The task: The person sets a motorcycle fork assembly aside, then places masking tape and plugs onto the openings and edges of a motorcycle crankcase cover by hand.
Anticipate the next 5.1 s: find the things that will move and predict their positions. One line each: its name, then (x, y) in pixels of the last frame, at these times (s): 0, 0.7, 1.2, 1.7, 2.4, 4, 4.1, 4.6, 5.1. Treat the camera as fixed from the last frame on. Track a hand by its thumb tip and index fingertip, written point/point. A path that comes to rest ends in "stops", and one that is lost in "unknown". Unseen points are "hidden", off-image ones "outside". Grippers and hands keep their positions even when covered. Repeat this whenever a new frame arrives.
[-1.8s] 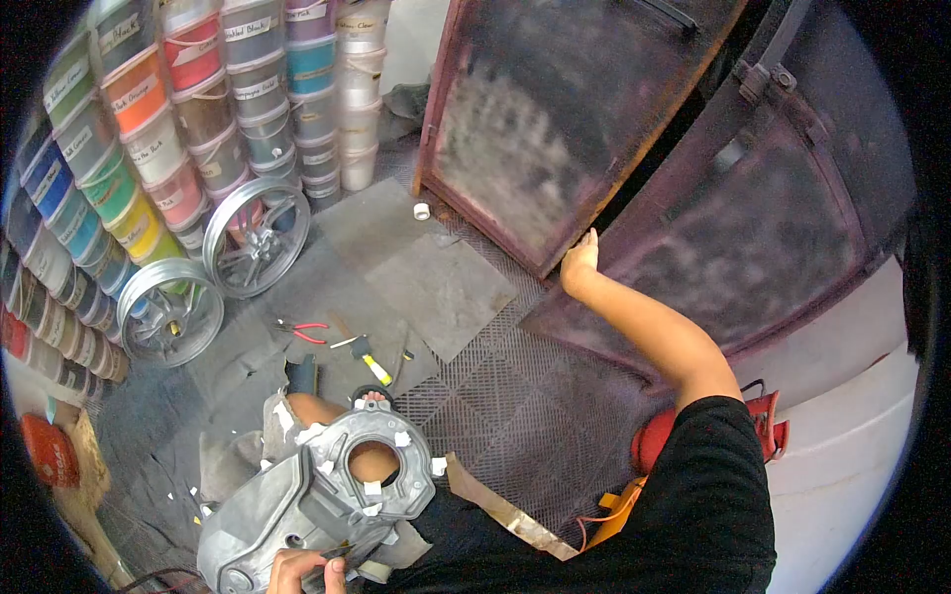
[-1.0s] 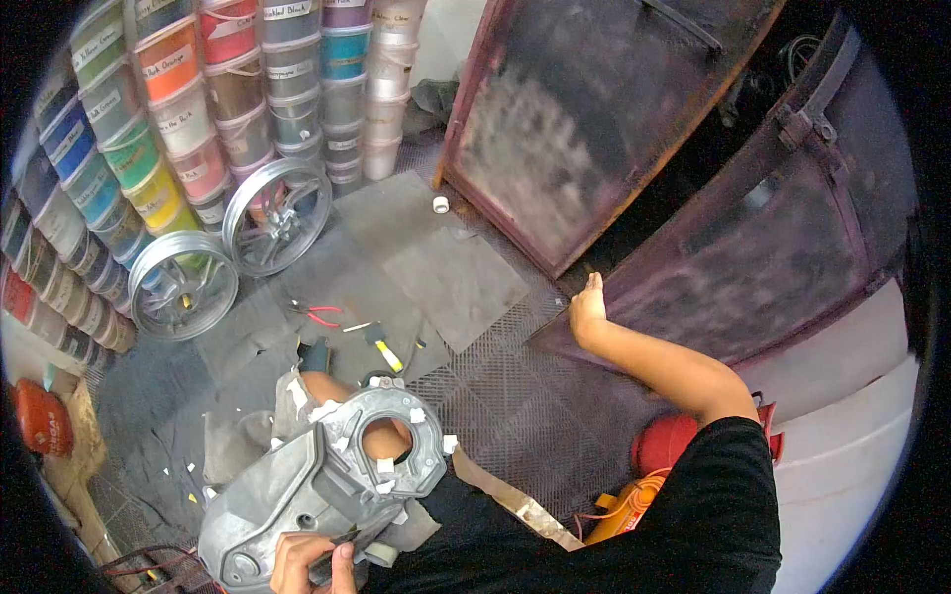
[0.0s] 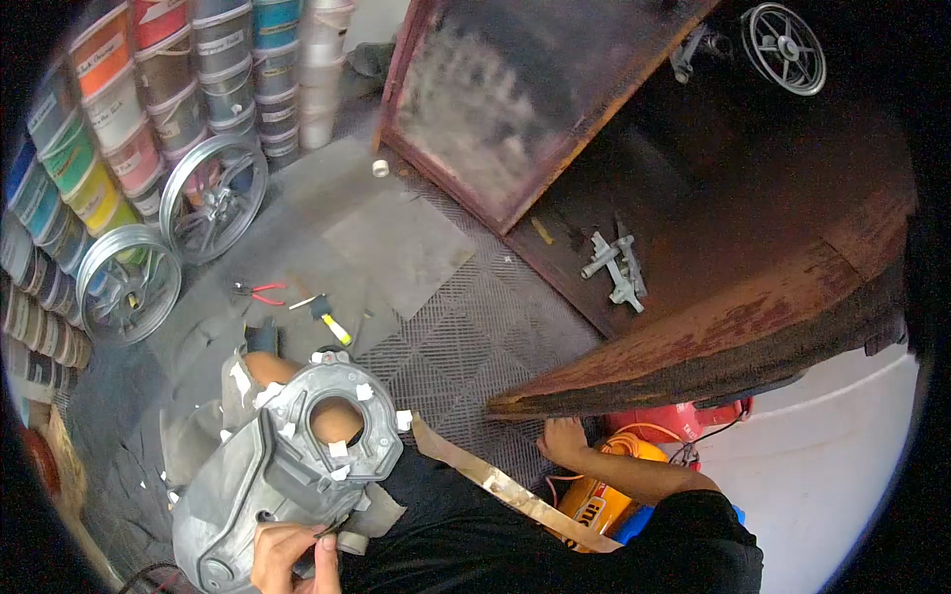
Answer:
rusty maroon metal oven door with latch: (750, 334) (739, 327) (737, 309) (715, 346) (707, 372) stops
silver crankcase cover: (282, 468) (280, 465) (280, 472) (277, 477) (277, 490) (258, 459) (242, 452) (274, 312) (274, 360)
small dark folded sandpaper: (324, 530) (326, 528) (321, 537) (309, 537) (144, 549) hidden hidden (167, 350) (198, 402)
left hand: (323, 535)/(308, 533) (326, 532)/(312, 533) (329, 542)/(313, 543) (314, 545)/(299, 542) (149, 564)/(152, 565) (138, 561)/(136, 546) (115, 548)/(112, 531) (164, 355)/(168, 359) (198, 404)/(200, 411)
right hand: (539, 438)/(553, 423) (534, 432)/(546, 425) (499, 408)/(499, 371) (508, 425)/(508, 402) (406, 367)/(401, 380) (419, 394)/(408, 382) (419, 363)/(404, 353) (369, 243)/(375, 255) (324, 303)/(334, 316)

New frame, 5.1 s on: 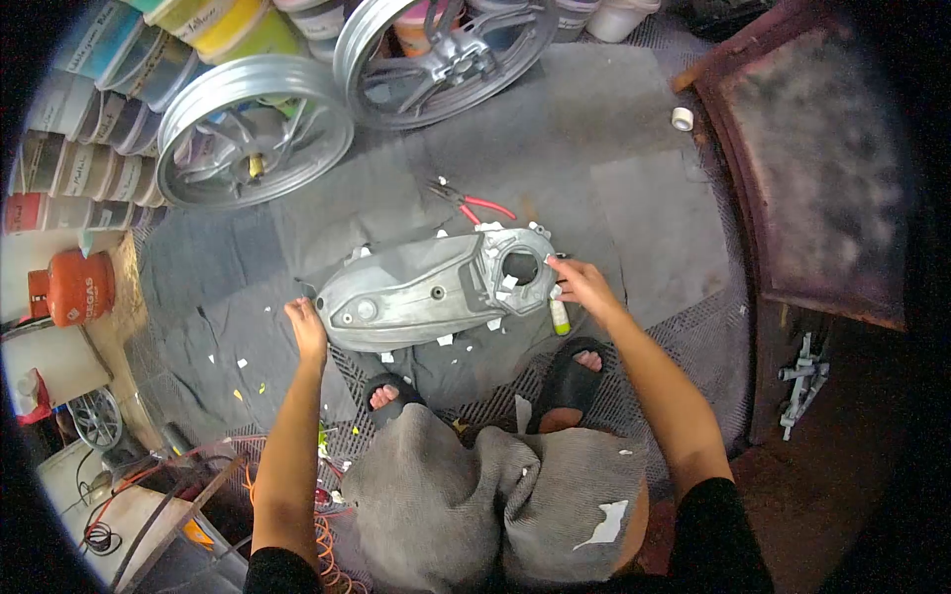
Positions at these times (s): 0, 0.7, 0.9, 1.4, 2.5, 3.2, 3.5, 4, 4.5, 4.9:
silver crankcase cover: (438, 290) (432, 297) (431, 295) (418, 290) stops
small dark folded sandpaper: (303, 291) (310, 296) (308, 294) (284, 300) hidden hidden hidden hidden hidden hidden
left hand: (303, 297)/(302, 301) (315, 303)/(309, 304) (313, 302)/(306, 303) (280, 299)/(277, 302) (381, 458)/(320, 389) (388, 447)/(287, 370) (409, 454)/(303, 377) (393, 449)/(297, 371) (453, 456)/(347, 400) (406, 443)/(308, 380)
right hand: (553, 257)/(549, 269) (530, 270)/(534, 272) (540, 276)/(538, 276) (602, 306)/(595, 306) (777, 416)/(788, 423) (779, 417)/(786, 422) (780, 417)/(784, 422) (779, 412)/(782, 420) (778, 400)/(778, 409) (780, 415)/(764, 426)

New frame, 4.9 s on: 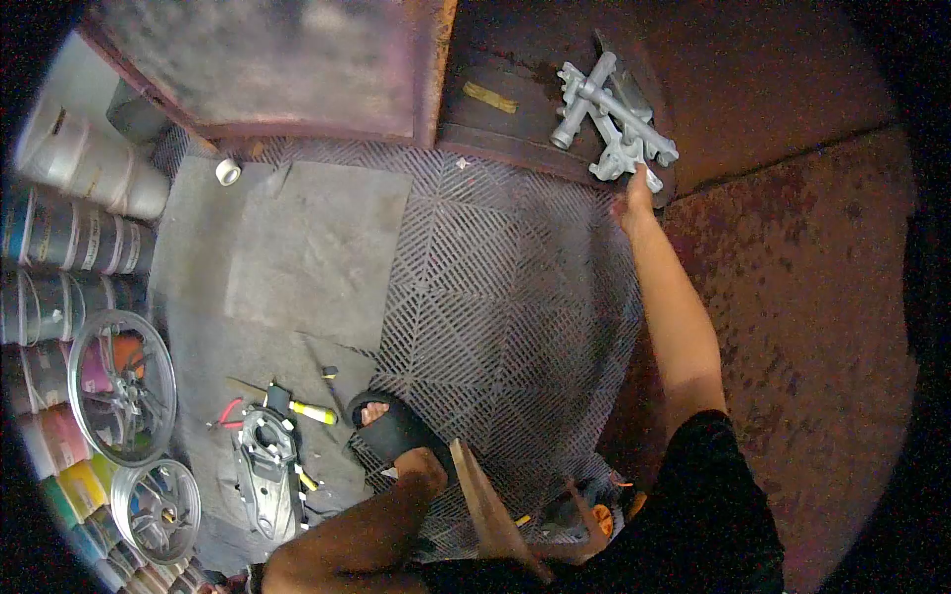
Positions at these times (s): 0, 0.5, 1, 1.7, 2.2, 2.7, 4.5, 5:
silver fork tubes and swingarm assembly: (612, 119) (614, 117) (614, 120) (624, 109) (618, 136) (592, 161) hidden hidden
olive green metal plate: (630, 83) (630, 83) (630, 83) (628, 83) (627, 82) (617, 108) hidden hidden
right hand: (631, 158)/(638, 183) (604, 144)/(592, 155) (612, 145)/(597, 150) (629, 134)/(618, 131) (622, 175)/(601, 178) (588, 216)/(568, 218) unknown

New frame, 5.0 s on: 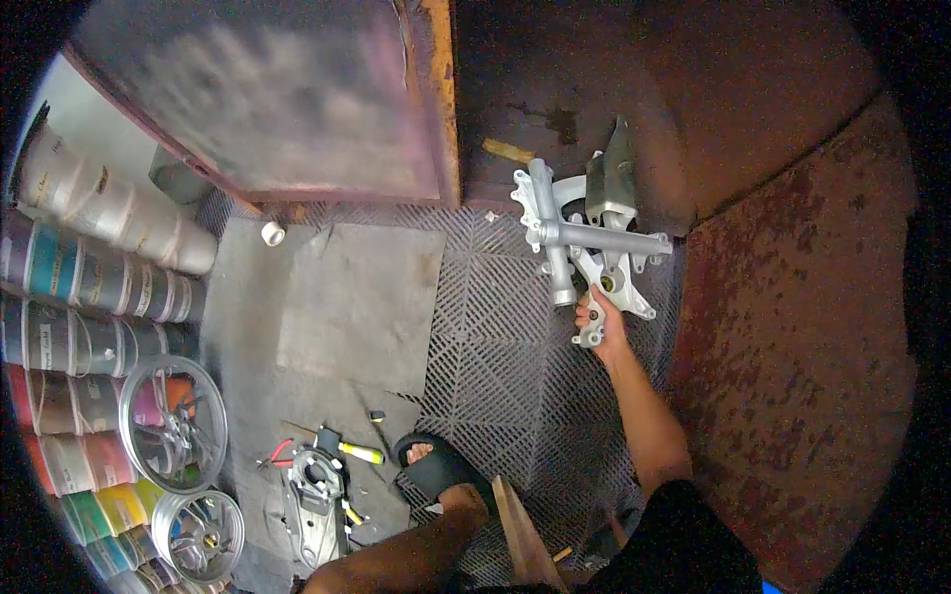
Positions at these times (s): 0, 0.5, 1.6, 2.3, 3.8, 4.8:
silver fork tubes and swingarm assembly: hidden (559, 301) (471, 375) (345, 423) (247, 380) (238, 380)
olive green metal plate: hidden (587, 213) (520, 268) (431, 319) (431, 319) (361, 326)

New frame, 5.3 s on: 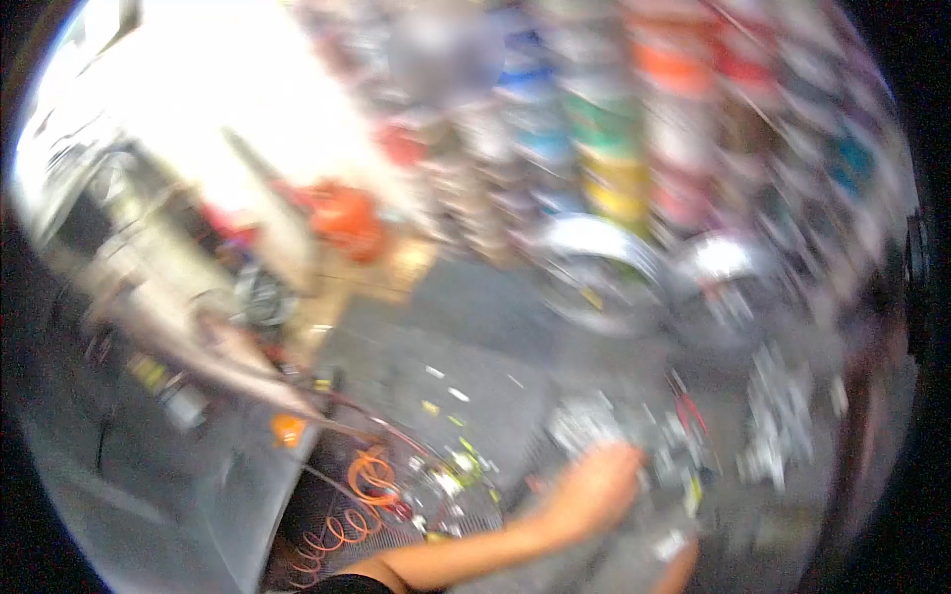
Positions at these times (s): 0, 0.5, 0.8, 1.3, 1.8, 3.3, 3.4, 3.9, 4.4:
small dark folded sandpaper: (623, 455) (618, 457) (615, 459) (612, 492) (581, 454) outside outside outside outside
left hand: (631, 478)/(634, 458) (573, 470)/(585, 450) (599, 457)/(607, 443) (594, 488)/(601, 478) (565, 453)/(567, 440) outside outside outside (465, 538)/(453, 516)
right hand: (675, 584)/(668, 586) outside unknown

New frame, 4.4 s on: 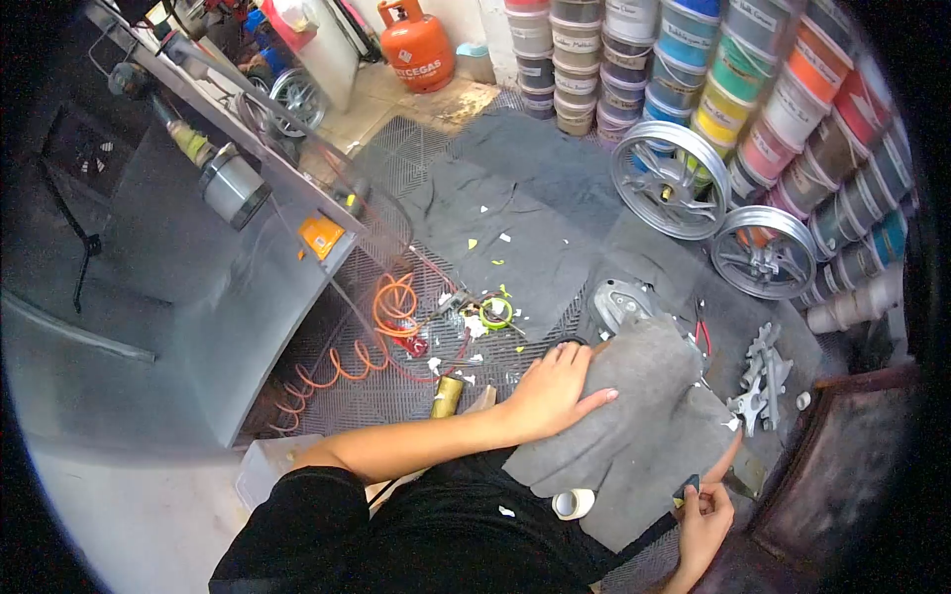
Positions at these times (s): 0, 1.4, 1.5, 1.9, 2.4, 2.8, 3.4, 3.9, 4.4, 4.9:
silver crankcase cover: (627, 304) (627, 304) (627, 304) (627, 304) (627, 304) (627, 304) (627, 304) (627, 304) (613, 356) (617, 362)
small dark folded sandpaper: (689, 487) (629, 570) (624, 565) (638, 558) (690, 513) (705, 501) (717, 484) (714, 397) (713, 392) (712, 387)
white masking tape scrap: (731, 425) (736, 447) (735, 446) (743, 287) hidden hidden hidden hidden hidden hidden
left hand: (602, 389)/(589, 363) (731, 470)/(738, 460) (737, 460)/(740, 451) (754, 289)/(747, 282) (722, 360)/(716, 356) (690, 514)/(715, 498) (696, 274)/(684, 289) (656, 304)/(644, 291) (674, 330)/(658, 309) (681, 343)/(655, 324)
right hand: (689, 489)/(692, 496) (621, 567)/(632, 564) (617, 561)/(627, 557) (630, 562)/(636, 560) (688, 521)/(695, 511) (695, 513)/(707, 504) (709, 488)/(728, 485) (708, 402)/(720, 388) (700, 401)/(709, 385) (710, 397)/(719, 384)

